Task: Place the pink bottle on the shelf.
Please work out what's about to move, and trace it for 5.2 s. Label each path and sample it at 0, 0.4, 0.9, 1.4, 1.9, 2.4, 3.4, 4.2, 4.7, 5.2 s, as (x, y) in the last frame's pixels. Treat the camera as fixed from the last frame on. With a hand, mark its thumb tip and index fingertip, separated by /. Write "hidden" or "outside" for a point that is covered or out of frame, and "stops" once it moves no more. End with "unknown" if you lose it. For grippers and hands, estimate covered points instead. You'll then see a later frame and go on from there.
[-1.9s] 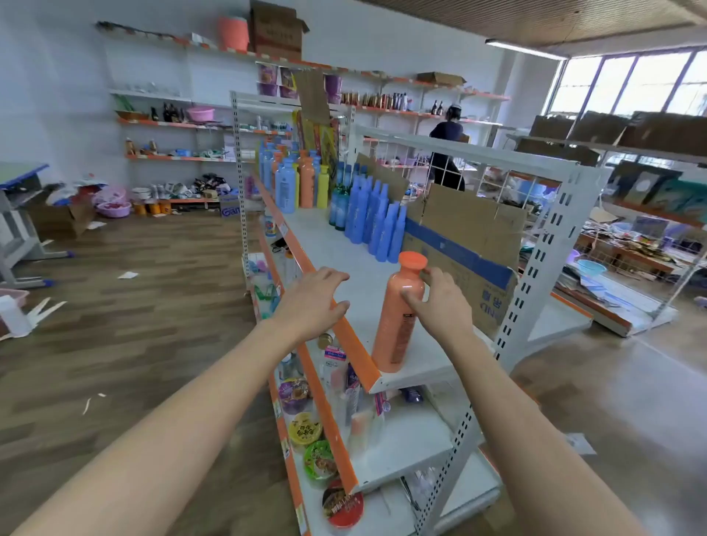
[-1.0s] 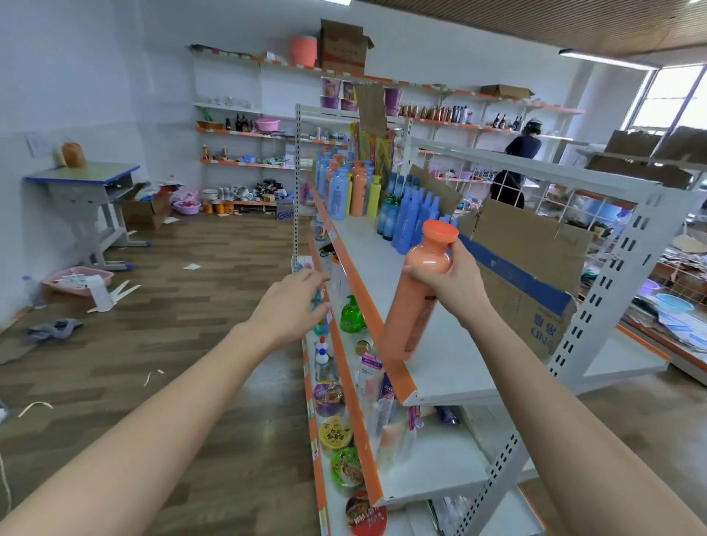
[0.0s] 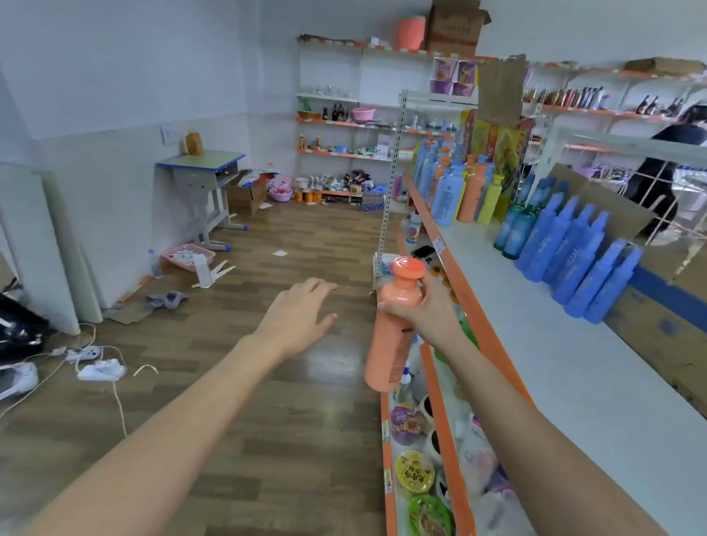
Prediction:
pink bottle: (392, 326) (376, 272) (378, 223) (368, 199) (367, 179) (371, 164) (392, 142) (405, 126) (424, 107) (448, 116)
left hand: (336, 309)/(337, 278) (336, 262)/(337, 242) (350, 228)/(349, 213) (348, 197)/(348, 187) (349, 181)/(349, 173) (356, 167)/(356, 161) (389, 151)/(394, 147) (408, 127)/(415, 125) (426, 107)/(436, 107) (454, 117)/(459, 109)
right hand: (375, 303)/(388, 273) (364, 255)/(380, 234) (371, 213)/(381, 201) (362, 192)/(370, 183) (362, 173)/(370, 165) (367, 158)/(373, 153) (392, 141)/(399, 134) (412, 116)/(416, 116) (433, 127)/(441, 125) (447, 131)/(456, 128)

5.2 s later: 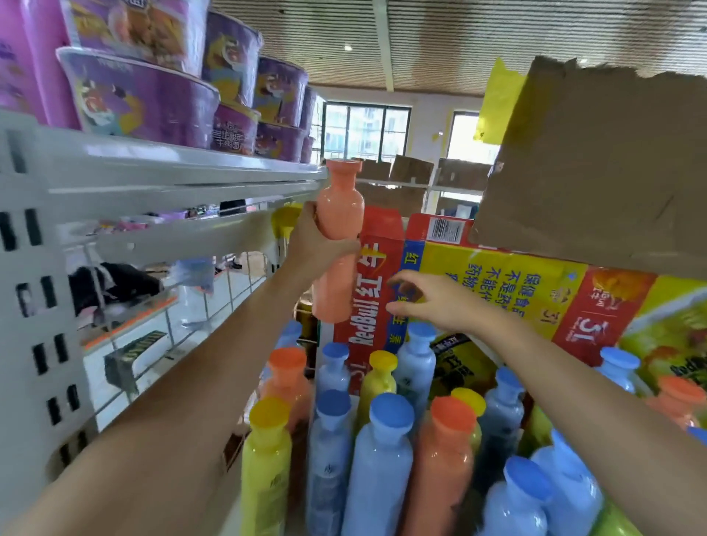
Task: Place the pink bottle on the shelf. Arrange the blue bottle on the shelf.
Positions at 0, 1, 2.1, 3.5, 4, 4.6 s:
pink bottle: (337, 241) (318, 304) (310, 342) (309, 334) stops
blue bottle: (287, 337) (287, 337) (287, 337) (286, 343) (291, 326) (331, 276)
blue bottle: (414, 370) (414, 370) (414, 370) (416, 376) (425, 359) (454, 322)
left hand: (364, 242)/(330, 207) (319, 309)/(307, 275) (295, 313)/(293, 312) (301, 337)/(291, 314) (310, 289)/(302, 272) (365, 213)/(353, 193)
right hand: (383, 303)/(383, 276) (312, 269)/(312, 244) (315, 320)/(298, 308) (409, 341)/(401, 325) (426, 317)/(415, 298) (451, 266)/(435, 243)

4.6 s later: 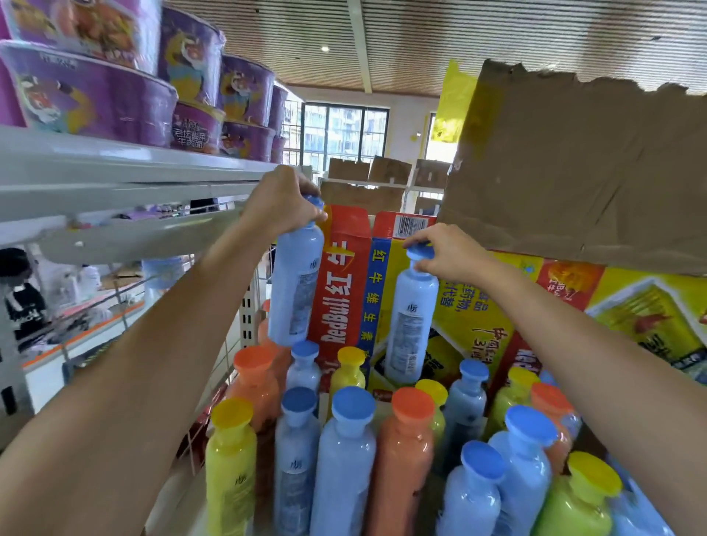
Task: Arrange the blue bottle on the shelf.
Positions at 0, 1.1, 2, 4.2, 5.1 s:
blue bottle: (295, 274) (406, 342) (395, 369) (404, 376) (404, 376)
blue bottle: (411, 315) (467, 337) (445, 360) (450, 342) (450, 342)
pink bottle: (402, 464) (402, 464) (402, 464) (401, 444) (368, 272)
pink bottle: (551, 425) (551, 425) (551, 425) (570, 404) (455, 272)
left hand: (329, 211)/(318, 191) (432, 310)/(427, 283) (416, 332)/(409, 309) (432, 361)/(425, 329) (401, 163)/(393, 153)
right hand: (415, 262)/(400, 240) (461, 311)/(448, 290) (434, 332)/(434, 310) (555, 342)/(528, 312) (461, 201)/(445, 174)

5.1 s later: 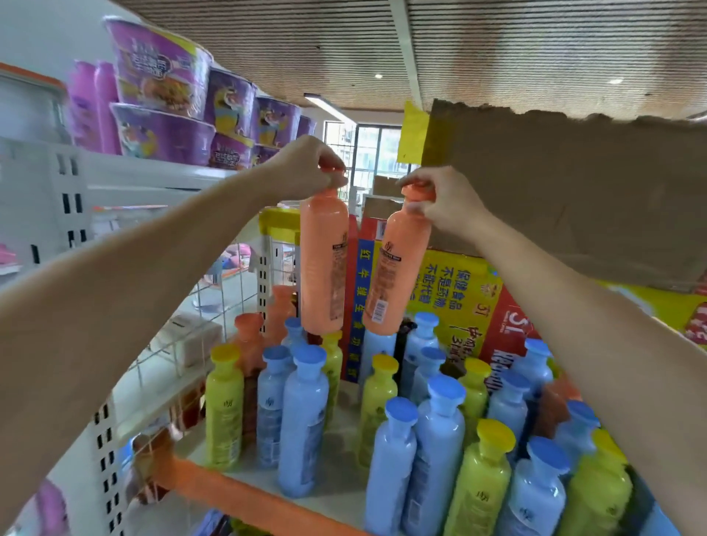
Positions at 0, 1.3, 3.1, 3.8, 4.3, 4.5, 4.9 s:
pink bottle: (324, 256) (268, 308) (252, 291) stops
pink bottle: (398, 263) (305, 317) (340, 308) stops
blue bottle: (273, 407) (273, 407) (271, 402) (278, 363) (287, 284) (299, 263) (370, 266)
blue bottle: (294, 335) (294, 335) (296, 341) (303, 330) (321, 263) (342, 259) (430, 274)
left hand: (346, 177)/(347, 170) (279, 299)/(277, 305) (277, 361)/(289, 343) (281, 326)/(298, 307) (295, 232)/(306, 221) (316, 213)/(325, 203) (388, 217)/(399, 204)
right hand: (404, 207)/(393, 186) (301, 300)/(296, 284) (292, 338)/(279, 321) (297, 312)/(287, 299) (329, 225)/(315, 211) (352, 215)/(343, 202) (442, 229)/(433, 215)

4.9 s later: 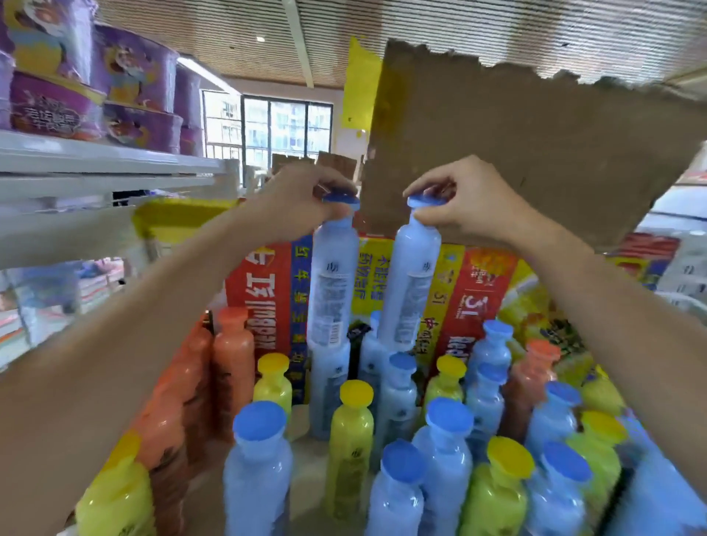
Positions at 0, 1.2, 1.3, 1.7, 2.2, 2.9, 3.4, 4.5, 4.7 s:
blue bottle: (334, 274) (510, 293) (507, 302) (481, 352) (473, 364) stops
blue bottle: (410, 274) (586, 284) (580, 294) (552, 332) (537, 340) (548, 364) stops
blue bottle: (489, 351) (489, 351) (489, 351) (489, 351) (489, 351) (489, 351) (494, 367) (538, 303) (545, 283)
pink bottle: (528, 387) (528, 387) (528, 387) (528, 387) (528, 387) (528, 387) (528, 389) (587, 329) (597, 308)
left hand: (349, 204)/(360, 184) (527, 244)/(531, 227) (523, 254)/(524, 238) (492, 327)/(489, 305) (478, 361)/(479, 342) (497, 336)/(490, 321) (512, 347)/(507, 318) (561, 242)/(555, 223) (570, 217)/(567, 200)
right hand: (419, 215)/(403, 198) (582, 244)/(565, 226) (574, 255)/(556, 238) (542, 327)/(526, 308) (525, 349)/(512, 339) (541, 320)/(525, 311) (540, 364)/(519, 340) (610, 273)/(590, 253) (620, 245)/(599, 223)

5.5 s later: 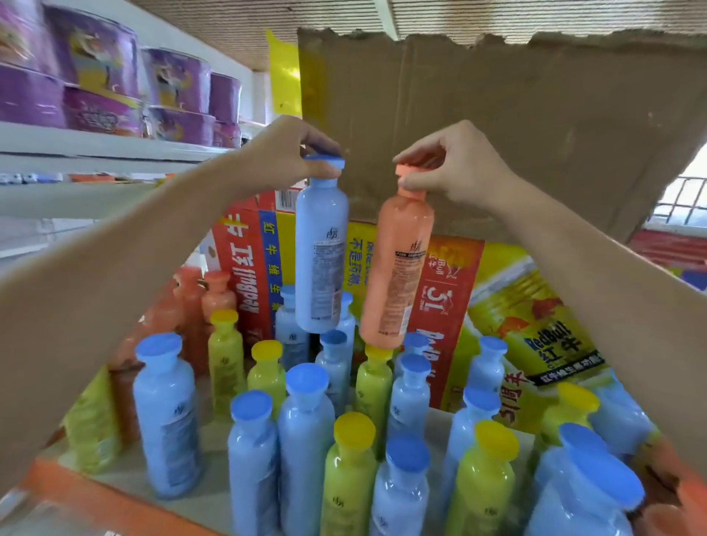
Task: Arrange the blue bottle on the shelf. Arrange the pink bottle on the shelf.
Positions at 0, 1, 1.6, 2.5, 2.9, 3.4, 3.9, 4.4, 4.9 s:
blue bottle: (320, 245) (290, 347) (294, 340) stops
pink bottle: (395, 260) (328, 255) (319, 238) (159, 258) (151, 326) (146, 346) stops
yellow bottle: (92, 420) (92, 420) (92, 420) (92, 420) (92, 420) (92, 420) (17, 380) (21, 380) (2, 377)
yellow bottle: (226, 362) (226, 362) (226, 362) (226, 362) (226, 362) (226, 362) (217, 341) (222, 343) (207, 339)
left hand: (336, 170)/(341, 148) (300, 317)/(306, 297) (263, 298)/(268, 271) (107, 315)/(120, 294) (105, 326)/(119, 301) (105, 327)/(118, 300) (102, 348)/(94, 299) (82, 360)/(92, 328) (80, 330)/(103, 317)
right hand: (402, 185)/(392, 163) (330, 195)/(324, 177) (314, 178)/(312, 154) (167, 208)/(170, 182) (159, 290)/(158, 265) (148, 321)/(160, 290) (203, 324)/(204, 302) (216, 334)/(212, 314) (212, 319)/(198, 304)

